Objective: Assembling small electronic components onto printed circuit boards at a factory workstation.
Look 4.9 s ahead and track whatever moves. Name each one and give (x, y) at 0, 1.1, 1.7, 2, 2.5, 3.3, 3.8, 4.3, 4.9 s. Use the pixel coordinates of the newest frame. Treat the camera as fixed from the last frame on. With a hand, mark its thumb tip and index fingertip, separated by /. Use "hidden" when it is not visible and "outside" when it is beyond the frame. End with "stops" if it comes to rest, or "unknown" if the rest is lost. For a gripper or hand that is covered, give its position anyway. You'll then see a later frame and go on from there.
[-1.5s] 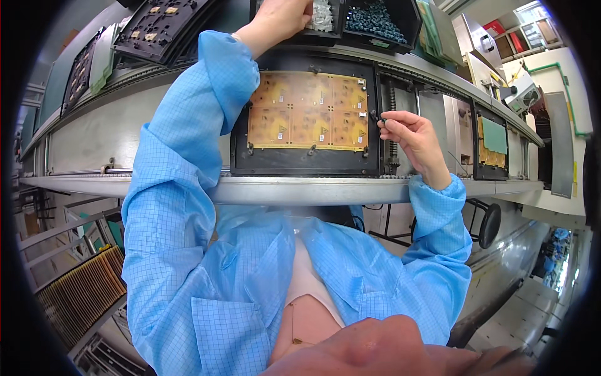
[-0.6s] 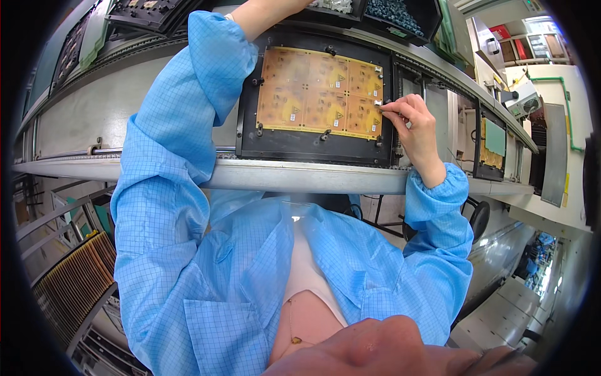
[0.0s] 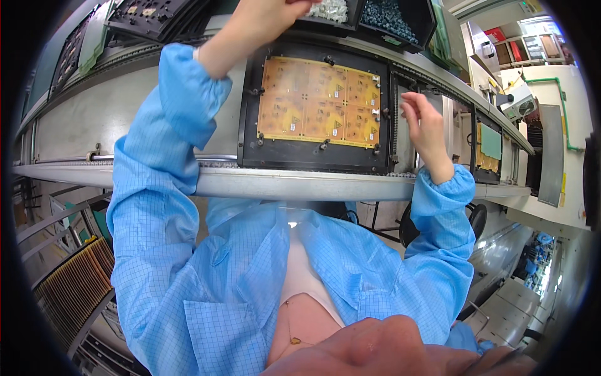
small dark capacitor: hidden (372, 26) (363, 65) (361, 66) (358, 68) (362, 71) (350, 76) (331, 71) (326, 72)
small white connector: hidden (305, 63) hidden hidden hidden (335, 70) stops
small white connector: hidden hidden hidden hidden hidden hidden hidden outside (283, 7)
left hand: (313, 6)/(319, 2) (300, 63)/(305, 57) (305, 63)/(313, 53) (307, 60)/(312, 53) (310, 61)/(316, 55) (311, 8)/(312, 8) (320, 1)/outside outside (302, 4)/(305, 2)
right hand: (407, 103)/(405, 95) (371, 25)/(376, 24) (355, 64)/(351, 56) (354, 66)/(348, 59) (352, 70)/(348, 63) (368, 66)/(359, 58) (358, 78)/(353, 70) (348, 73)/(346, 68) (345, 72)/(342, 68)

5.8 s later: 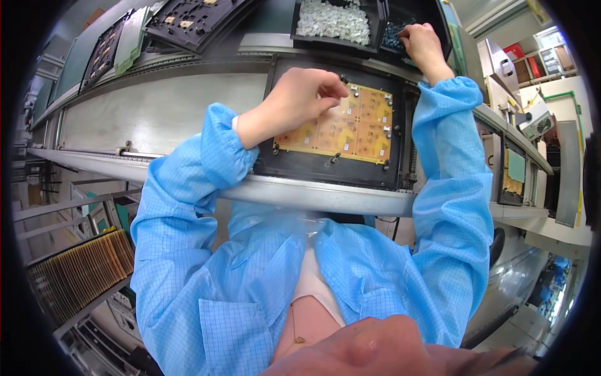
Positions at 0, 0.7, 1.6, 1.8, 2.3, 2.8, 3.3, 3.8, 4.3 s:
small dark capacitor: hidden (397, 73) (389, 121) (387, 127) (370, 129) (372, 130) stops
small white connector: (342, 99) (360, 118) (365, 126) stops
small white connector: hidden hidden hidden hidden hidden hidden hidden (327, 49) (344, 78)
left hand: (336, 101)/(343, 94) (353, 114)/(356, 109) (334, 28)/(331, 28) (340, 25)/(337, 23) (344, 27)/(340, 28) (347, 24)/(345, 26) (348, 20)/(347, 20) (326, 51)/(332, 43) (341, 75)/(336, 76)
right hand: (402, 38)/(402, 34) (404, 76)/(402, 68) (395, 124)/(389, 116) (392, 129)/(386, 121) (377, 130)/(376, 126) (376, 131)/(380, 129) (406, 91)/(408, 89) (382, 33)/(379, 25) (399, 29)/(399, 27)

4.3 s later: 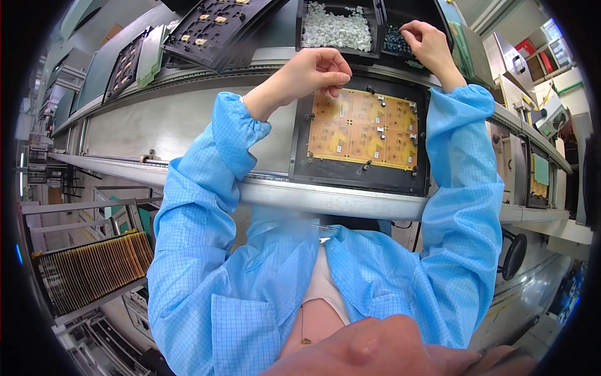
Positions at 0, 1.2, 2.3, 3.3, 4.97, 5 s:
small dark capacitor: (401, 31) (383, 88) (380, 89) (360, 96) stops
small white connector: (347, 78) (350, 91) (355, 93) stops
small white connector: hidden hidden hidden (341, 40) (339, 85) (340, 86)
left hand: (348, 79)/(344, 79) (344, 90)/(340, 86) (337, 38)/(329, 36) (339, 42)/(337, 39) (331, 84)/(333, 79) (332, 88)/(334, 82)
right hand: (402, 31)/(402, 28) (388, 88)/(380, 86) (390, 93)/(382, 85) (380, 100)/(378, 94) (401, 59)/(394, 54) (406, 50)/(399, 45)

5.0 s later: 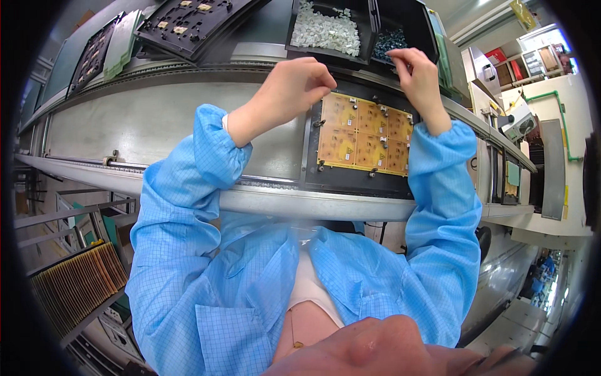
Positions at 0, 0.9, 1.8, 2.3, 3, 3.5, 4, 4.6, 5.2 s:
black carrier with yellow circuit board panel: (370, 135) (370, 135) (370, 135) (370, 135) (370, 135) (370, 135) (370, 135) (368, 133) (305, 122)
small dark capacitor: hidden hidden (392, 53) (380, 126) (356, 133) (372, 135) (366, 137) (283, 124) (283, 124)
small white connector: (333, 89) hidden (345, 127) (355, 127) (314, 121) (281, 118) stops
left hand: (326, 90)/(328, 85) (333, 99)/(335, 97) (341, 124)/(343, 122) (355, 126)/(352, 120) (349, 133)/(347, 126) (342, 126)/(338, 119) (327, 132)/(327, 130) (306, 141)/(311, 138) (185, 83)/(185, 82)
right hand: (398, 59)/(391, 53) (385, 44)/(384, 42) (397, 58)/(396, 57) (386, 125)/(379, 118) (365, 137)/(359, 128) (379, 139)/(379, 131) (378, 140)/(376, 132) (414, 128)/(416, 124) (393, 112)/(394, 112)

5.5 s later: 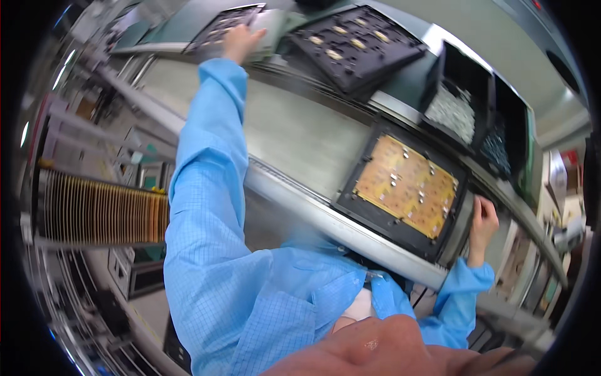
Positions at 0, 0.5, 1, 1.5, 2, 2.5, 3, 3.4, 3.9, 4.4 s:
green notched cover plate: (266, 32) (274, 25) (380, 17) (464, 202) (491, 178) (455, 163) (453, 196) (455, 197) (442, 191) (435, 186)
left hand: (264, 30)/(245, 34) (270, 26)/(246, 19) (301, 25)/outside (401, 188)/(436, 167) (412, 160)/(426, 117) (383, 159)/(409, 119) (395, 184)/(429, 167) stops
right hand: (478, 198)/(478, 197) (471, 198)/(472, 197) (478, 194)/(477, 193) (479, 202)/(479, 200) (472, 202)/(473, 200) (467, 196)/(466, 195) (465, 198)/(466, 197) (463, 199)/(464, 197) (462, 199)/(462, 197) (458, 199)/(460, 195)

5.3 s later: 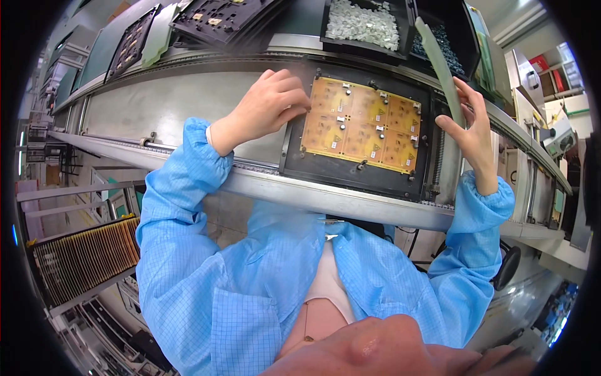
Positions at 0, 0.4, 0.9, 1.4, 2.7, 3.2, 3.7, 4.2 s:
green notched cover plate: (441, 73) (434, 90) (383, 107) (384, 116) (381, 117) (380, 119) (387, 118) (387, 118)
left hand: (302, 112)/(303, 104) (296, 114)/(306, 112) (356, 122)/(388, 81) (349, 129)/(376, 89) (350, 131)/(366, 96) stops
right hand: (438, 119)/(455, 78) (435, 134)/(451, 91) (390, 138)/(405, 80) (429, 133)/(461, 91) (402, 100)/(401, 93) (383, 90)/(383, 88) (432, 113)/(431, 108) (429, 138)/(430, 134)

